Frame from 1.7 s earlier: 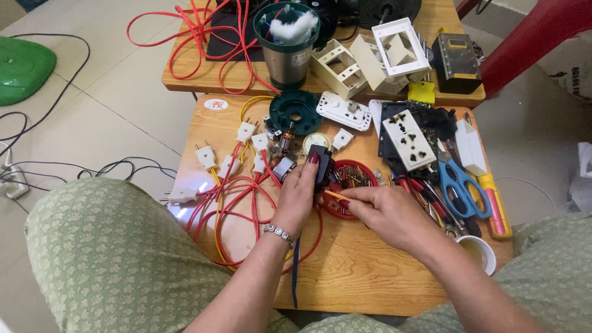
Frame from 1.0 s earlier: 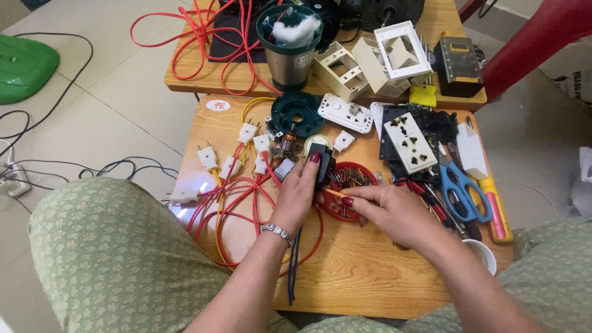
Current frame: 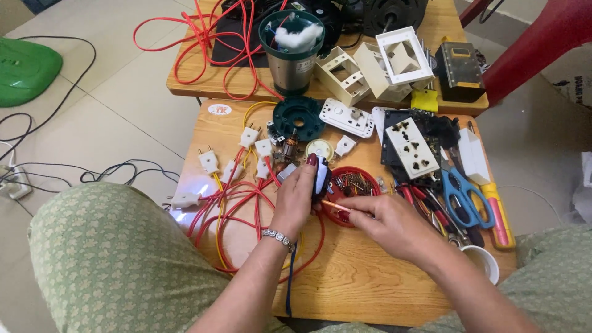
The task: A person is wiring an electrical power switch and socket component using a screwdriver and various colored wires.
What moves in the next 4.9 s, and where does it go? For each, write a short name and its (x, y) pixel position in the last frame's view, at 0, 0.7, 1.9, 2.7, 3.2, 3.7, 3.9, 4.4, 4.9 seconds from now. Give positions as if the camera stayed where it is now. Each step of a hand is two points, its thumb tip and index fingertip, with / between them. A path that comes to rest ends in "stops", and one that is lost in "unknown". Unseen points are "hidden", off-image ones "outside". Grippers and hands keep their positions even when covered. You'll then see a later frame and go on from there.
black switch with blue wires: (320, 179) (327, 175) (305, 155) (322, 147) (320, 148) (326, 147) (336, 149) (358, 171) (364, 196)
small orange screwdriver: (339, 207) (347, 203) (348, 190) (366, 179) (365, 181) (367, 176) (382, 167) (400, 157) (392, 162)
left hand: (314, 161)/(320, 182) (315, 153)/(326, 176) (273, 145)/(328, 155) (306, 149)/(320, 154) (309, 148)/(322, 154) (315, 149)/(320, 148) (325, 150)/(330, 148) (345, 169)/(344, 172) (354, 189)/(345, 188)
right hand: (351, 217)/(341, 204) (365, 214)/(350, 211) (325, 204)/(320, 208) (341, 197)/(337, 194) (344, 194)/(338, 192) (351, 177)/(346, 201) (363, 166)/(358, 187) (385, 156)/(371, 169) (370, 167)/(369, 183)

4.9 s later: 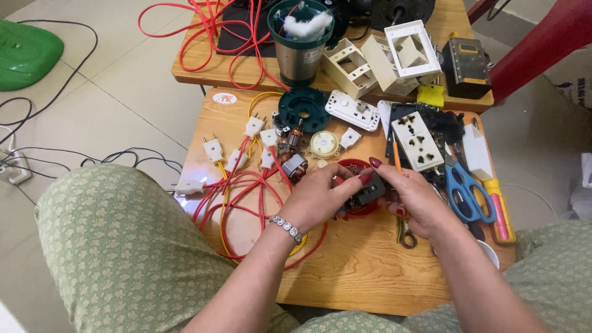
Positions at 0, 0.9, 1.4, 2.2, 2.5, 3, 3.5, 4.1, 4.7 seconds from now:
black switch with blue wires: (367, 190) (345, 171) (317, 164) (313, 162) (315, 163) (317, 168) (314, 173) (328, 170) (324, 168)
small orange screwdriver: (397, 156) (369, 220) (357, 178) (340, 193) (335, 195) (335, 197) (335, 201) (343, 200) (338, 199)
left hand: (359, 181)/(348, 181) (330, 143)/(344, 152) (297, 142)/(318, 150) (290, 146)/(317, 153) (293, 141)/(319, 150) (296, 146)/(321, 155) (299, 156)/(317, 167) (313, 151)/(328, 144) (310, 152)/(324, 158)
right hand: (374, 161)/(372, 177) (366, 176)/(353, 189) (352, 194)/(348, 182) (364, 209)/(349, 199) (356, 210)/(342, 199) (356, 210)/(344, 202) (356, 212)/(343, 205) (361, 203)/(347, 204) (353, 204)/(341, 197)

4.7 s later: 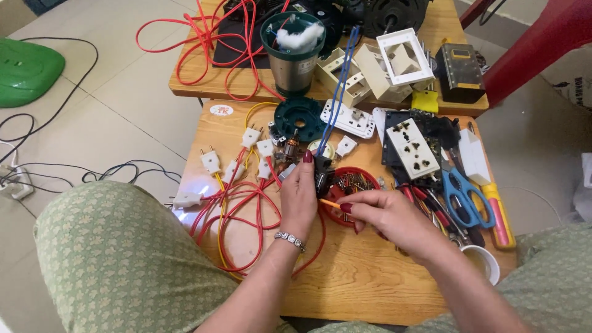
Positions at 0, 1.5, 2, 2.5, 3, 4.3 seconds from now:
small orange screwdriver: (336, 205) (335, 208) (345, 208) (346, 208) (345, 205) (350, 204)
left hand: (308, 160)/(322, 165) (306, 158)/(320, 156) (302, 158)/(314, 153) (299, 157)/(312, 154) (300, 158)/(312, 151) (298, 155)/(308, 149)
right hand: (351, 211)/(339, 204) (352, 213)/(339, 209) (351, 217)/(338, 203) (351, 221)/(341, 206) (354, 220)/(342, 206) (360, 219)/(348, 202)

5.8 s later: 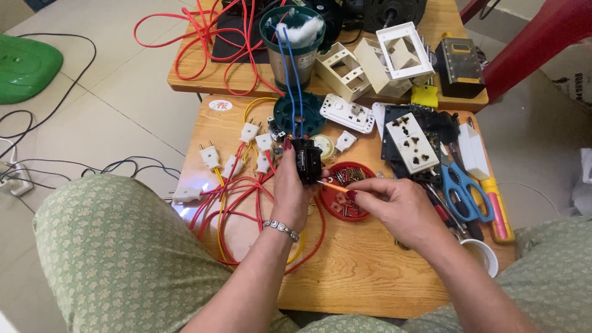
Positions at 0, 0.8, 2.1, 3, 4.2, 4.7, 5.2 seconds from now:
black switch with blue wires: (308, 161) (322, 166) (303, 162) (313, 169) (321, 175) (321, 172) (322, 168)
small orange screwdriver: (340, 189) (341, 193) (353, 187) (345, 191) (351, 195) stops
left hand: (289, 142)/(309, 152) (307, 150)/(318, 143) (282, 148)/(308, 149) (296, 151)/(313, 159) (312, 159)/(320, 154) (302, 155)/(310, 147) (305, 153)/(313, 140)
right hand: (360, 202)/(351, 191) (360, 204)/(349, 194) (366, 196)/(360, 185) (364, 199)/(360, 190) (371, 198)/(368, 201) (371, 197)/(375, 220) (379, 207)/(368, 214)

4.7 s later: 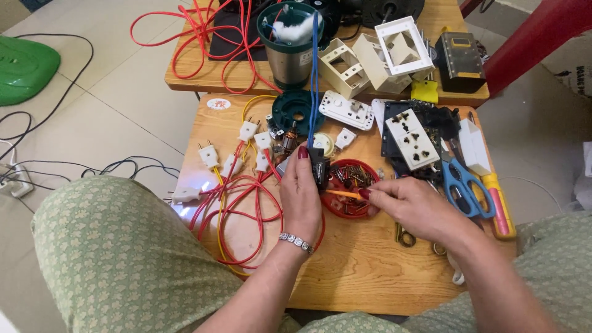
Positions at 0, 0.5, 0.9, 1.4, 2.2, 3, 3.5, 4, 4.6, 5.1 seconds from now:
black switch with blue wires: (319, 169) (320, 166) (319, 164) (319, 165) (318, 163) (309, 158) (309, 155) (324, 157) (344, 172) (365, 191)
small orange screwdriver: (349, 194) (347, 194) (347, 193) (347, 194) (345, 194) (365, 181) (392, 177) (418, 170) (414, 176) (410, 187)
left hand: (299, 153)/(308, 144) (303, 151)/(311, 138) (301, 151)/(309, 137) (301, 151)/(310, 139) (300, 150)/(309, 139) (294, 142)/(298, 130) (299, 132)/(303, 136) (310, 142)/(324, 145) (336, 158)/(342, 150) (364, 180)/(364, 179)
right hand: (369, 194)/(374, 217) (378, 204)/(367, 211) (371, 201)/(365, 216) (370, 199)/(362, 208) (369, 198)/(363, 213) (378, 195)/(366, 182) (387, 190)/(391, 187) (409, 193)/(418, 208) (417, 201)/(418, 206) (410, 211)/(422, 211)

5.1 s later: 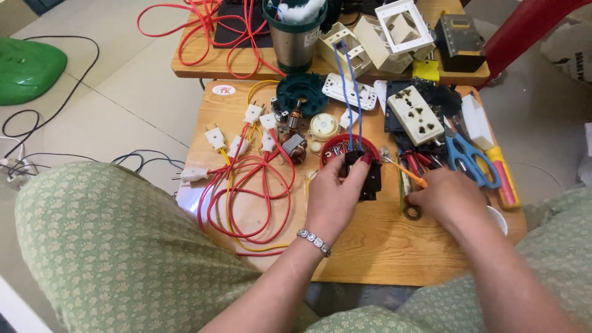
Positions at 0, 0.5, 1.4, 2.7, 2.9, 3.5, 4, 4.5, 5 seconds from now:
black switch with blue wires: (364, 176) (360, 171) (359, 167) (356, 163) (356, 162) (357, 162) (354, 162) (353, 162) (334, 155)
small orange screwdriver: (410, 175) (447, 154) (392, 184) (405, 151) (421, 134) (448, 100) (404, 160) (417, 166) (422, 153)
cream double socket box: (415, 115) (415, 115) (415, 115) (380, 140) (390, 130) (413, 98) stops
short yellow wire: hidden hidden hidden hidden hidden hidden hidden (422, 210) (410, 181)
left hand: (364, 163)/(364, 165) (356, 157)/(359, 159) (361, 151)/(354, 154) (353, 146)/(348, 152) (351, 145)/(347, 151) (349, 146)/(350, 153) (352, 144)/(348, 148) (354, 147)/(346, 146) (327, 145)/(316, 143)
right hand: (410, 199)/(422, 199) (440, 174)/(445, 179) (398, 201)/(409, 192) (389, 166)/(403, 149) (395, 157)/(406, 147) (434, 105)/(431, 133) (410, 181)/(414, 169) (414, 197)/(415, 198) (411, 173)/(406, 171)

